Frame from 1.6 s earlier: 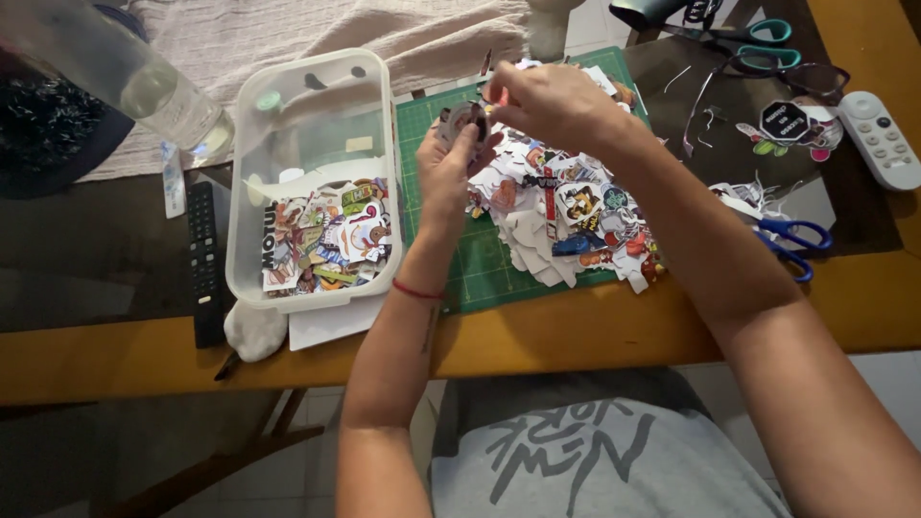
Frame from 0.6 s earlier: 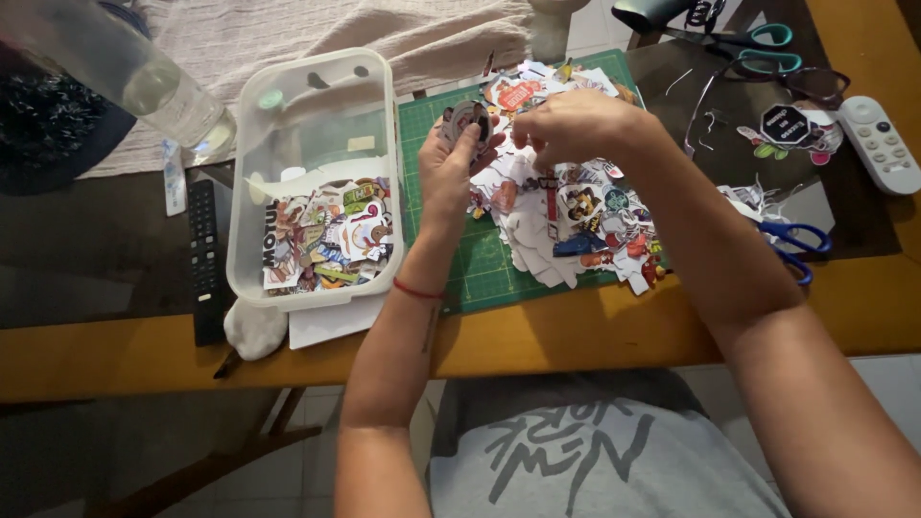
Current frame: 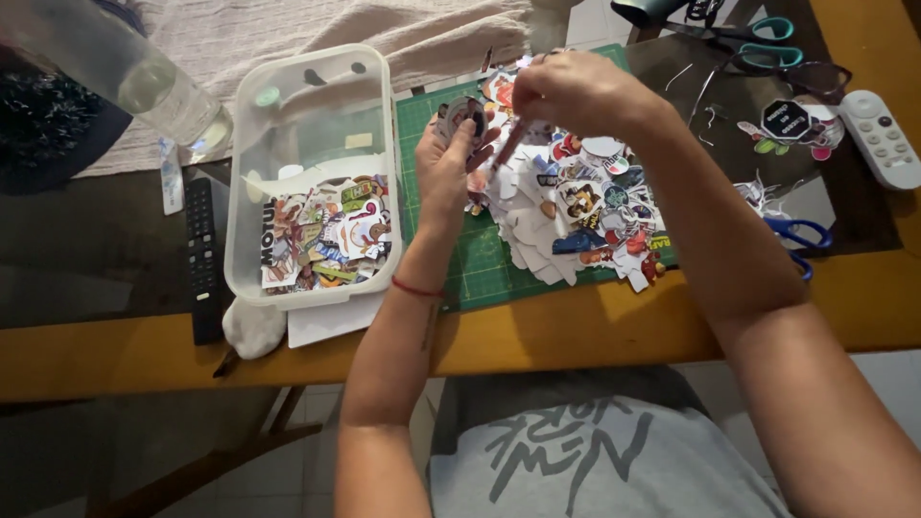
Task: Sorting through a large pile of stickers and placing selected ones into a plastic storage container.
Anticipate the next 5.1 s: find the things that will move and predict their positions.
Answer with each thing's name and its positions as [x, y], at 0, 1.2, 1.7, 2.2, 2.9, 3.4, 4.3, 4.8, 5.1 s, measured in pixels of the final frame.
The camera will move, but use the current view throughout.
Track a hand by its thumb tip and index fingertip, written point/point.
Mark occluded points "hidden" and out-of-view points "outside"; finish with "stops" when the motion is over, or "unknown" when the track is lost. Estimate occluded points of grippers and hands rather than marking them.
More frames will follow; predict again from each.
stack of assorted stickers: [460, 121] [475, 132] [484, 121] [297, 175] [300, 221] [301, 217] [291, 212] stops
long red sticker: [509, 145] [500, 135] [501, 115] hidden hidden hidden hidden hidden hidden
left hand: [472, 125]/[479, 116] [486, 132]/[496, 120] [500, 132]/[506, 113] [316, 183]/[310, 168] [316, 238]/[278, 178] [319, 234]/[291, 229] [511, 198]/[523, 161] [502, 145]/[502, 115] [484, 141]/[478, 111]
right hand: [521, 110]/[521, 113] [500, 111]/[502, 116] [507, 45]/[505, 53] [486, 144]/[484, 129] [484, 141]/[481, 128] [486, 138]/[483, 129] [479, 147]/[479, 129] [493, 155]/[489, 129] [479, 162]/[481, 130]

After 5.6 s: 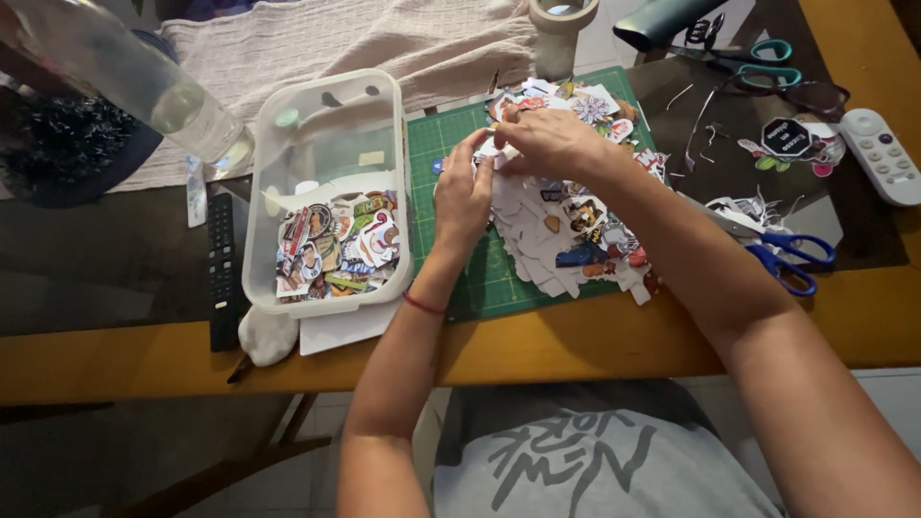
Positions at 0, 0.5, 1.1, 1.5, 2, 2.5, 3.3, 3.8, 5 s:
left hand: [491, 161]/[489, 131] [495, 161]/[493, 130] [495, 160]/[494, 129] [493, 155]/[502, 144] [485, 150]/[492, 145] [488, 151]/[492, 145] [492, 148]/[496, 149] stops
right hand: [505, 171]/[498, 144] [506, 175]/[501, 145] [510, 162]/[505, 146] [493, 148]/[502, 141] [530, 193]/[513, 153] [526, 183]/[519, 166] [539, 177]/[530, 147] [538, 179]/[530, 155] [542, 169]/[537, 139]

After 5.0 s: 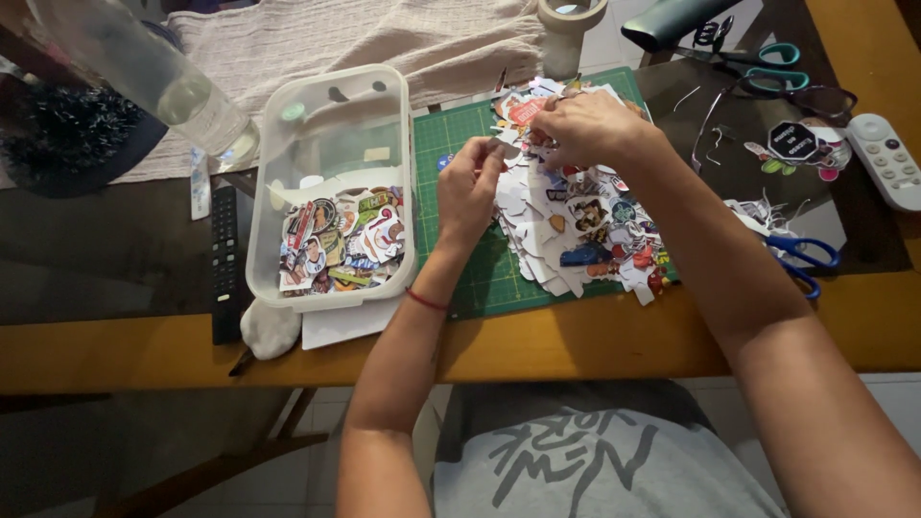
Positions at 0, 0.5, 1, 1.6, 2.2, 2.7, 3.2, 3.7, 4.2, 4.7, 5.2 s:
right hand: [547, 169]/[543, 139] [545, 141]/[538, 125] [541, 133]/[538, 119] [542, 133]/[548, 120] [546, 113]/[547, 117] [550, 105]/[544, 106] [544, 134]/[544, 111] [545, 122]/[552, 116] [545, 112]/[552, 119] [547, 105]/[543, 103] [546, 127]/[553, 122]

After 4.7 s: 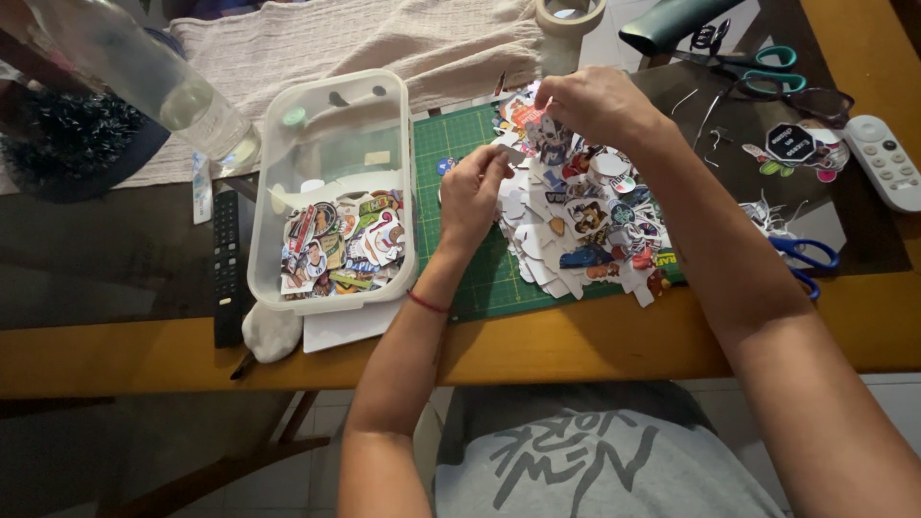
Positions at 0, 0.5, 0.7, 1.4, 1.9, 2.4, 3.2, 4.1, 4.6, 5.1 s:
small black and white sticker: hidden hidden hidden [516, 120] [507, 139] [503, 144] [497, 147] [490, 137] [498, 140] [500, 140]
left hand: [505, 157]/[512, 155] [508, 156]/[513, 152] [508, 158]/[514, 154] [501, 155]/[508, 147] [499, 156]/[506, 147] [487, 151]/[510, 153] [496, 156]/[495, 141] [489, 150]/[494, 142] [497, 150]/[500, 143] [499, 151]/[504, 144]
right hand: [545, 109]/[541, 106] [545, 130]/[552, 125] [538, 122]/[566, 131] [526, 111]/[526, 115] [514, 138]/[516, 139] [513, 137]/[521, 132] [533, 129]/[528, 127] [534, 198]/[518, 169] [532, 199]/[518, 167] [535, 207]/[523, 171]

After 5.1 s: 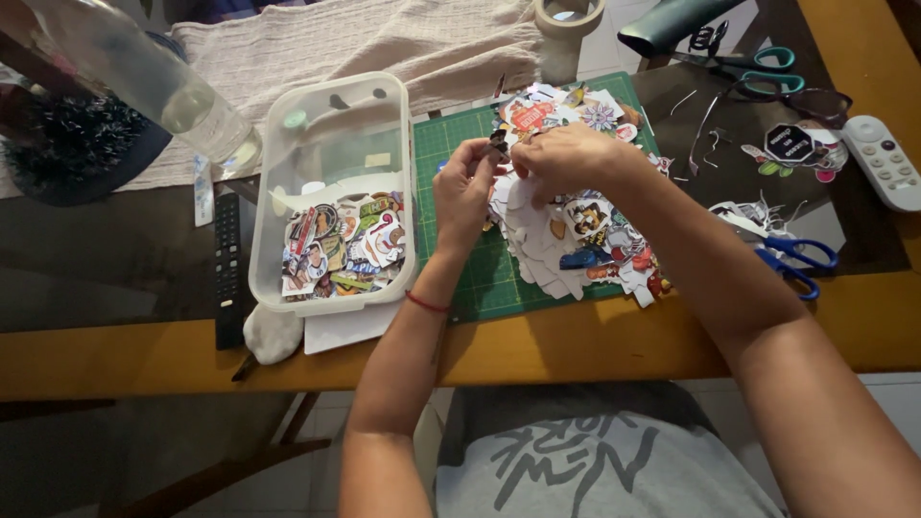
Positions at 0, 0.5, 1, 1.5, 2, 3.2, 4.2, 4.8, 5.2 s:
narrow white-backed sticker: hidden hidden hidden [537, 166] [520, 130] [495, 153] hidden hidden hidden
red-orange label sticker: [532, 115] [532, 115] [532, 115] hidden hidden hidden [523, 114] [526, 116] [499, 110]
right hand: [534, 209]/[523, 173] [528, 195]/[528, 175] [530, 175]/[529, 165] [532, 140]/[522, 147] [518, 110]/[511, 110] [501, 131]/[494, 135] [521, 112]/[524, 105] [522, 128]/[519, 119] [498, 116]/[490, 108]

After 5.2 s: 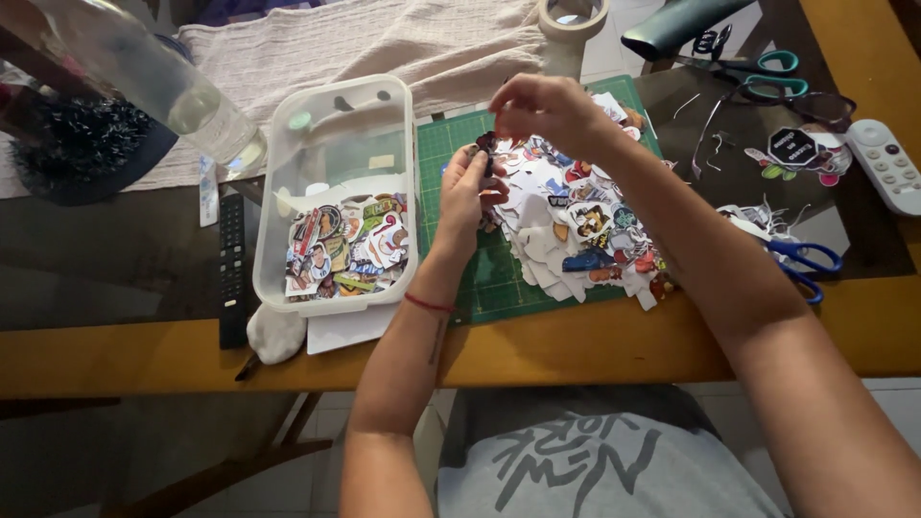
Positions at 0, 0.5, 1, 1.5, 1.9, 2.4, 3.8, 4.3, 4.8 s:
red-orange label sticker: [501, 112] [485, 142] [484, 143] [471, 141] stops
blue and tan cartoon sticker: hidden hidden hidden hidden hidden [523, 158] [490, 92] [492, 106] [490, 128]
left hand: [483, 155]/[493, 156] [478, 156]/[495, 147] [489, 148]/[499, 144] [469, 145]/[479, 143] [473, 146]/[483, 145] [476, 147]/[490, 144] [478, 149]/[495, 145] [478, 146]/[491, 148] [441, 138]/[493, 138]
right hand: [500, 118]/[492, 111] [484, 150]/[478, 130] [485, 131]/[489, 152] [513, 178]/[506, 158] [525, 203]/[517, 168] [522, 143]/[528, 140] [517, 102]/[513, 97] [522, 111]/[517, 96] [519, 120]/[509, 108]

